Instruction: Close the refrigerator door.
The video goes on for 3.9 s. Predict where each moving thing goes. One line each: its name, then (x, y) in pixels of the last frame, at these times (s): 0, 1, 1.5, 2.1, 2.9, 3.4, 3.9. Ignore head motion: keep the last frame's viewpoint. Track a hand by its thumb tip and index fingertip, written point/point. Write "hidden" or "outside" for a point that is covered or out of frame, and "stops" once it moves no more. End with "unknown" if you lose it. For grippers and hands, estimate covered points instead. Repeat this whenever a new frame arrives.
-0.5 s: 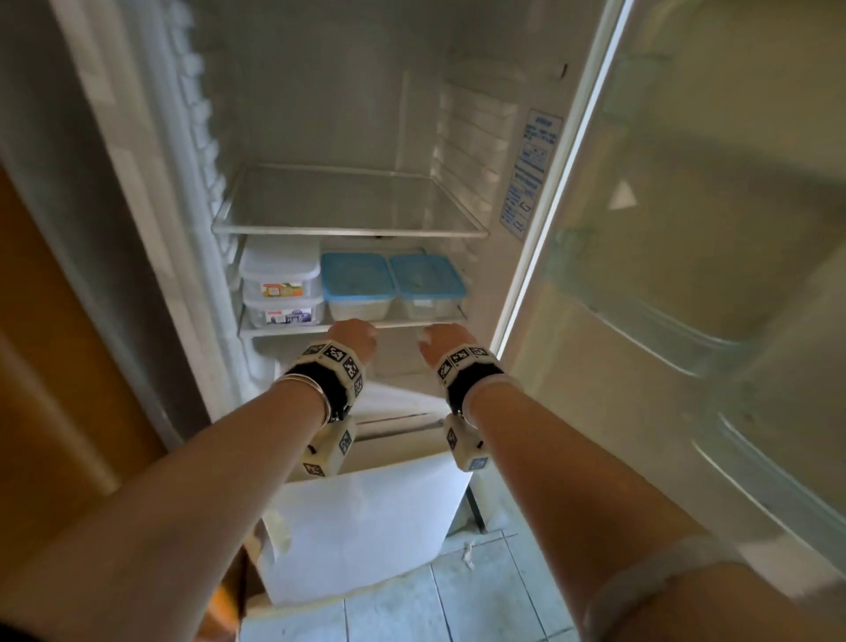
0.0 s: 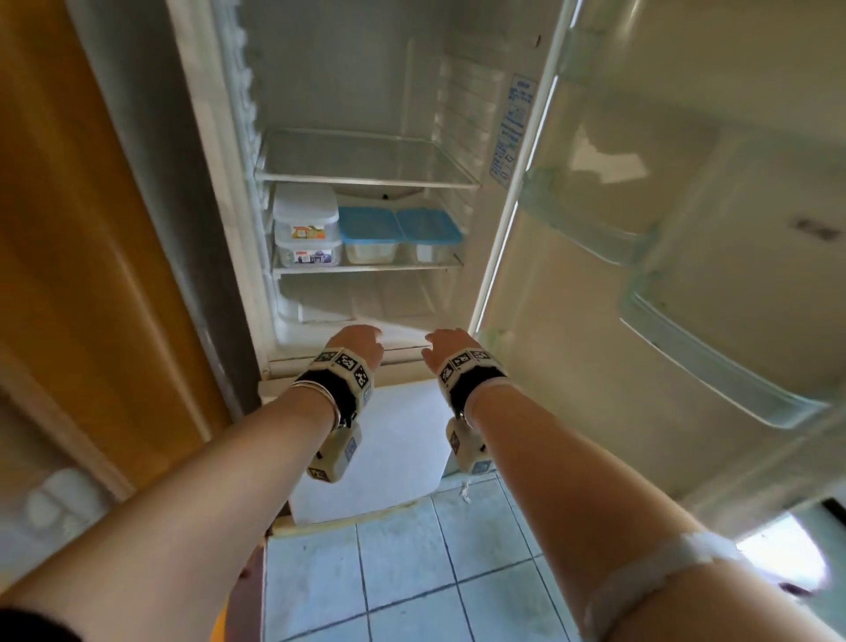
white upper refrigerator door: (681, 218) (681, 218) (681, 218) (624, 236) (465, 172) (410, 159) (402, 152)
left hand: (372, 339)/(377, 327) (501, 507)/(491, 472) (575, 482)/(563, 458) (555, 492)/(539, 453) (367, 518)/(345, 448) (284, 349)/(244, 327) (250, 272)/(217, 261)
right hand: (428, 352)/(431, 340) (688, 528)/(659, 494) outside (821, 455)/outside (395, 447)/(448, 363) (323, 363)/(341, 299) (294, 283)/(285, 246)

